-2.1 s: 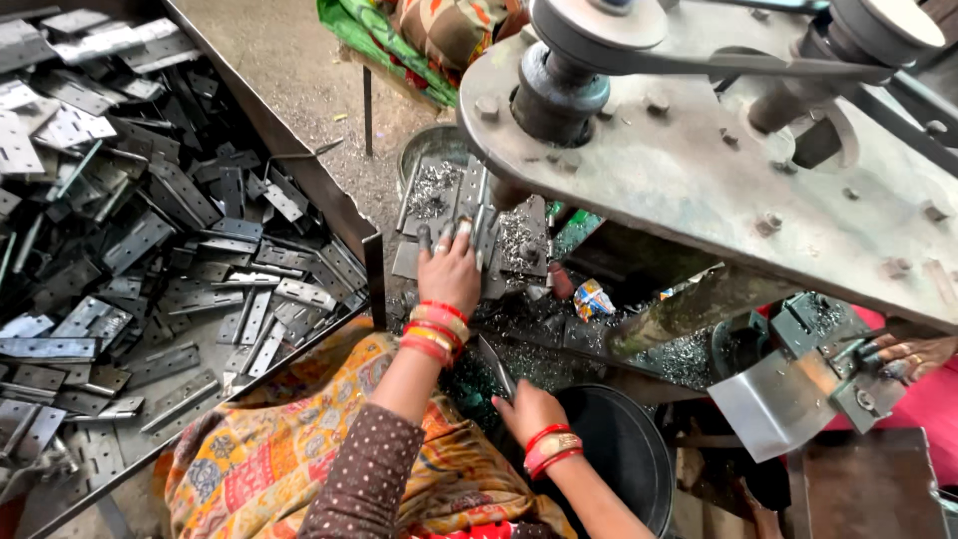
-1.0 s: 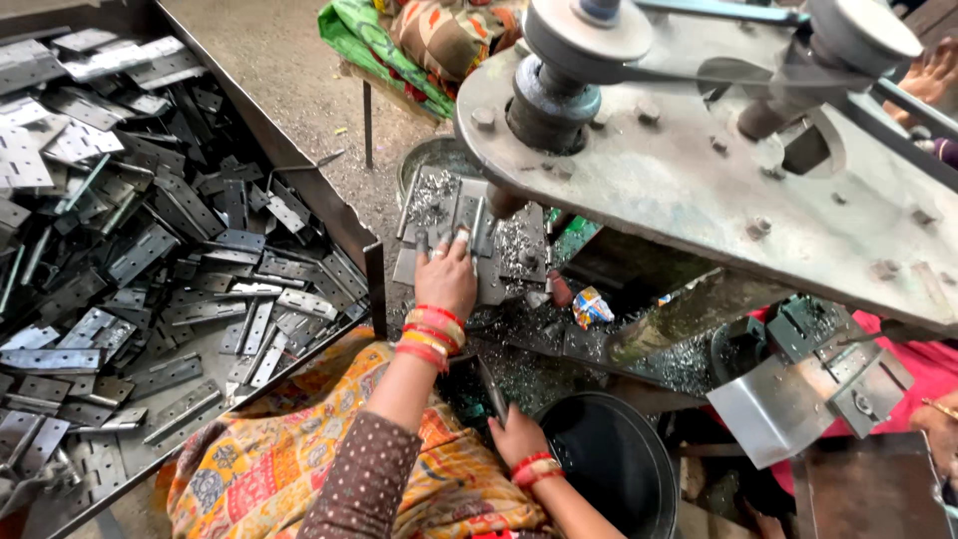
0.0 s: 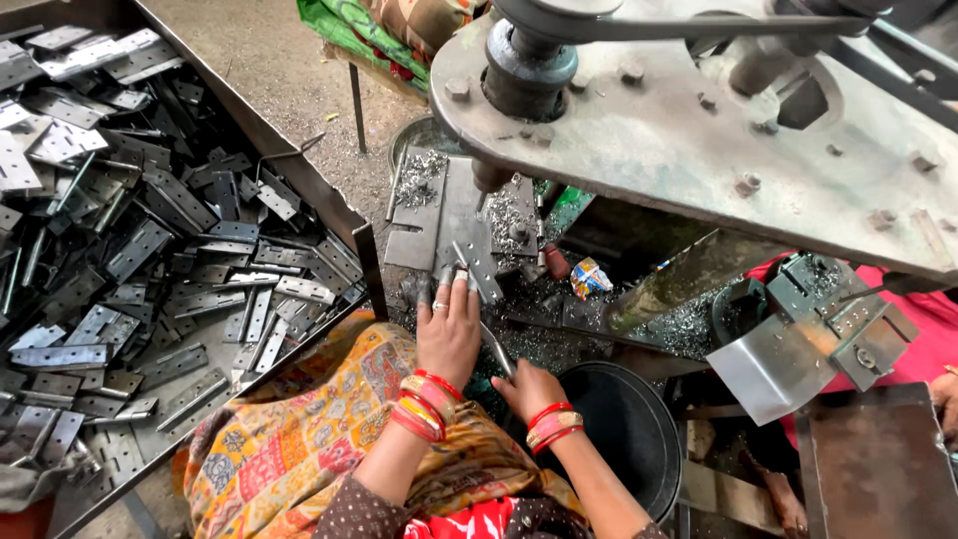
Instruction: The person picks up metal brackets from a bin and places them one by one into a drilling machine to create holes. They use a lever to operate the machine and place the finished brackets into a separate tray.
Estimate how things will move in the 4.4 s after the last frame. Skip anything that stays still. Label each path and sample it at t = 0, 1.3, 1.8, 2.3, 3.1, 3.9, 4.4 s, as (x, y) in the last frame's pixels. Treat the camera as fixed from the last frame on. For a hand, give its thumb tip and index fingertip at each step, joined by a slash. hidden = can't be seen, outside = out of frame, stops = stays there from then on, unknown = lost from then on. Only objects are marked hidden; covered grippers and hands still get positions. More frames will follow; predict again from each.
metal drill lever handle: (501, 359) (496, 370) (501, 363) (493, 371) (499, 359) (511, 347) (542, 347)
steel hinge bracket: (474, 269) (455, 234) (456, 226) (456, 212) (454, 193) (461, 190) (461, 190)
left hand: (470, 310)/(468, 288) (464, 259)/(454, 243) (457, 250)/(453, 241) (459, 248)/(452, 243) (457, 242)/(454, 236) (280, 338)/(266, 325) (133, 263)/(118, 239)
right hand: (493, 381)/(520, 381) (493, 388)/(511, 389) (496, 390)/(519, 390) (487, 393)/(505, 390) (496, 386)/(519, 387) (503, 373)/(529, 369) (521, 370)/(539, 365)

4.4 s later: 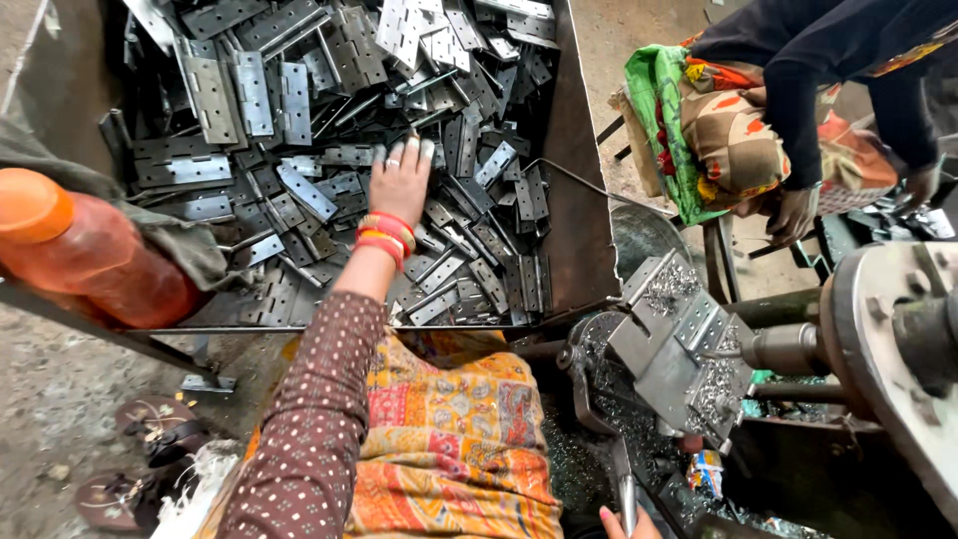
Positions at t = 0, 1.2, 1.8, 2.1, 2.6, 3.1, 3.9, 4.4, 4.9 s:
metal drill lever handle: (627, 497) (610, 492) (603, 489) (565, 483) (579, 487) (590, 477) (575, 495) (603, 491) (611, 493)
steel hinge bracket: (699, 325) (699, 325) (699, 325) (710, 313) (712, 308) (720, 303) hidden hidden hidden
steel hinge bracket: hidden (680, 380) (691, 385) (704, 372) (708, 364) (715, 357) (720, 347) (717, 380) (778, 470)
left hand: (418, 171)/(424, 147) (644, 366)/(647, 337) (660, 396)/(664, 373) (659, 388)/(663, 367) (674, 381)/(673, 363) (668, 379)/(669, 366) (676, 371)/(673, 362) (671, 397)/(671, 385) (711, 452)/(715, 447)
right hand: (594, 499)/(610, 507) (589, 506)/(608, 519) (584, 506)/(601, 520) (552, 494)/(564, 502) (564, 497)/(574, 513) (568, 501)/(584, 518) (560, 504)/(572, 515) (585, 506)/(601, 519) (592, 504)/(607, 518)

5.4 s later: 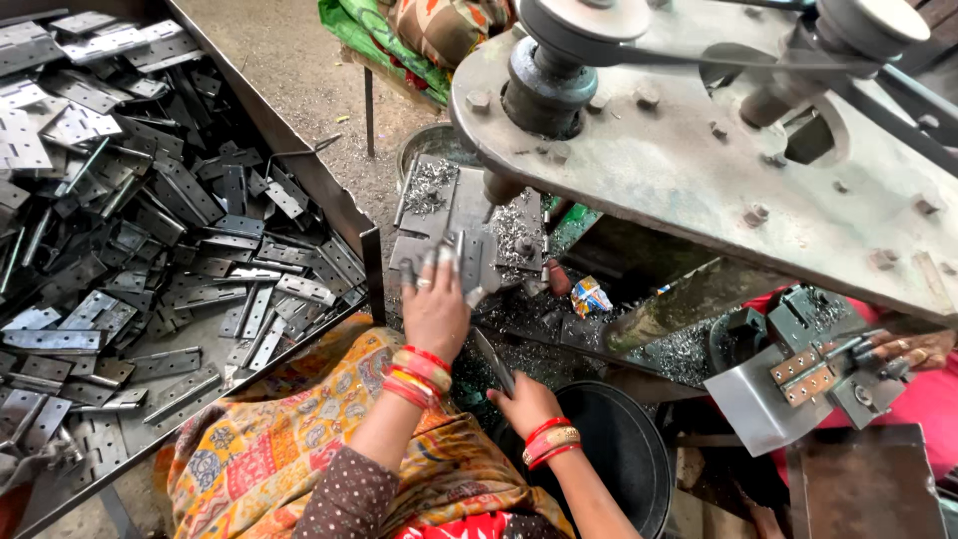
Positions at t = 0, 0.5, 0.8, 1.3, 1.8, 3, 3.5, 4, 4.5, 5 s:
metal drill lever handle: (500, 371) (488, 382) (492, 388) (487, 381) (491, 387) (514, 359) (521, 364) (528, 370) (502, 370) (498, 376)
steel hinge bracket: (467, 262) (461, 239) (462, 241) (463, 222) (467, 209) stops
steel hinge bracket: hidden hidden hidden hidden hidden hidden hidden (222, 345) (429, 236) (466, 271)
left hand: (468, 293)/(450, 256) (467, 266)/(459, 250) (463, 267)/(459, 252) (465, 253)/(458, 240) (467, 242)/(463, 233) (304, 319)/(296, 297) (99, 289)/(61, 261) (218, 349)/(219, 340) (408, 243)/(416, 214) (461, 318)/(456, 283)
right hand: (489, 393)/(513, 393) (484, 401)/(500, 400) (486, 405)/(505, 401) (483, 402)/(498, 403) (484, 400)/(502, 402) (505, 384)/(529, 381) unknown

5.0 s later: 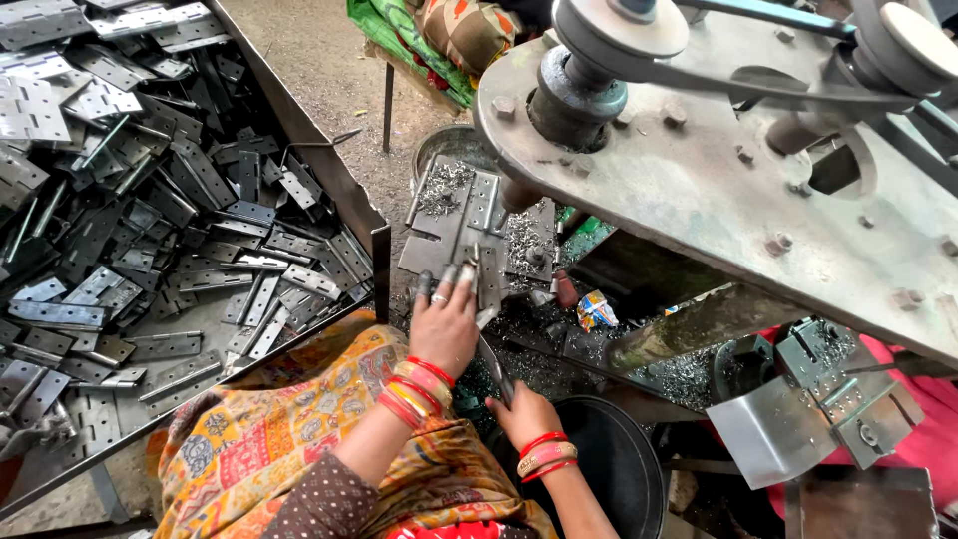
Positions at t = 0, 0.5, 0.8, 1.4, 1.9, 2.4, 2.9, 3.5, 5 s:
steel hinge bracket: (482, 204) (487, 196) (488, 192) (491, 188) (495, 179) (492, 170) hidden hidden hidden
steel hinge bracket: (477, 269) (480, 247) (478, 241) (478, 237) (482, 227) (478, 216) (479, 214) (484, 205) (483, 247)
left hand: (469, 316)/(467, 281) (482, 280)/(477, 261) (483, 277)/(476, 261) (473, 277)/(470, 263) (484, 262)/(479, 253) (477, 258)/(474, 247) (477, 254)/(477, 244) (482, 247)/(482, 241) (483, 276)/(478, 261)

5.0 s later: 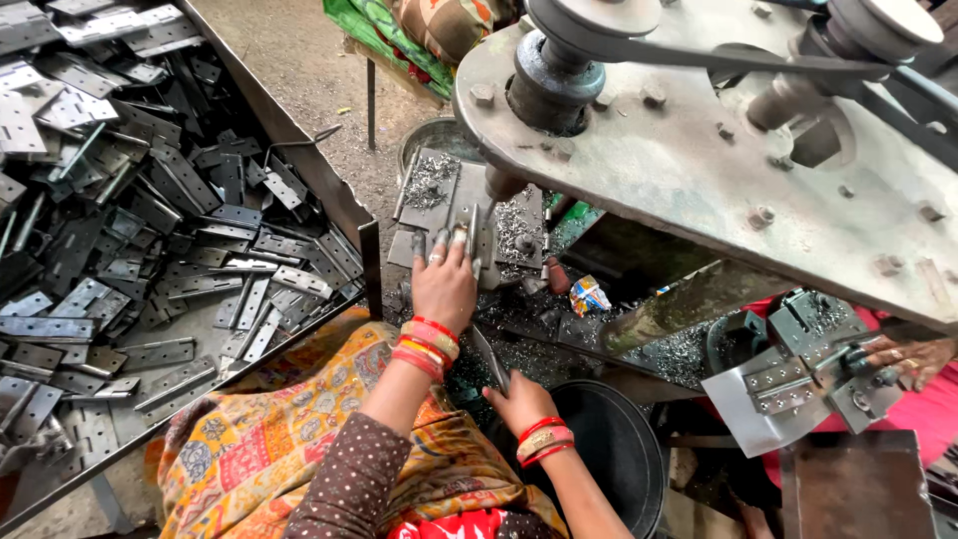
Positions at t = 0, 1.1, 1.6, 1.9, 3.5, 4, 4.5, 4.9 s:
metal drill lever handle: (495, 367) (495, 383) (498, 375) (490, 387) hidden (512, 362) (499, 368) (498, 369)
steel hinge bracket: (465, 240) (467, 225) (464, 224) (465, 211) (469, 201) stops
steel hinge bracket: hidden hidden hidden hidden outside (58, 319) (457, 273) (462, 259)
left hand: (468, 269)/(462, 255) (472, 257)/(465, 248) (464, 255)/(461, 248) (465, 249)/(462, 243) outside (82, 334)/(35, 325) (434, 287)/(423, 255) (461, 299)/(456, 270)

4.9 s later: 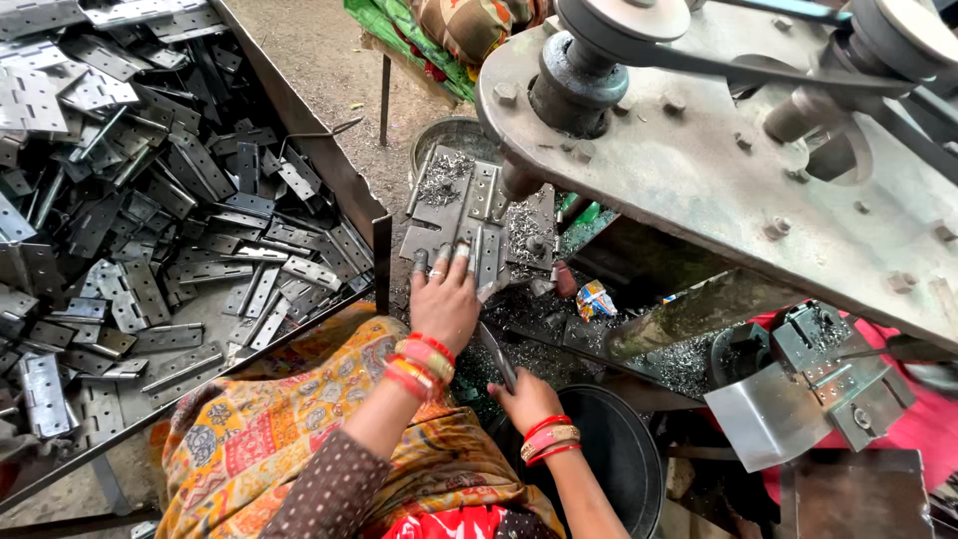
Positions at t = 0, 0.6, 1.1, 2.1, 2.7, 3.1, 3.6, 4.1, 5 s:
steel hinge bracket: (485, 193) (488, 182) (485, 181) (485, 167) hidden hidden hidden hidden hidden
steel hinge bracket: (474, 253) (479, 233) (475, 230) (476, 215) (481, 207) (487, 191) (484, 199) (511, 285) (481, 237)
left hand: (472, 293)/(468, 264) (478, 264)/(472, 250) (475, 259)/(470, 248) (477, 250)/(473, 239) (478, 237)/(477, 226) (486, 235)/(484, 232) (484, 244)/(481, 241) (497, 299)/(498, 289) (483, 262)/(477, 245)

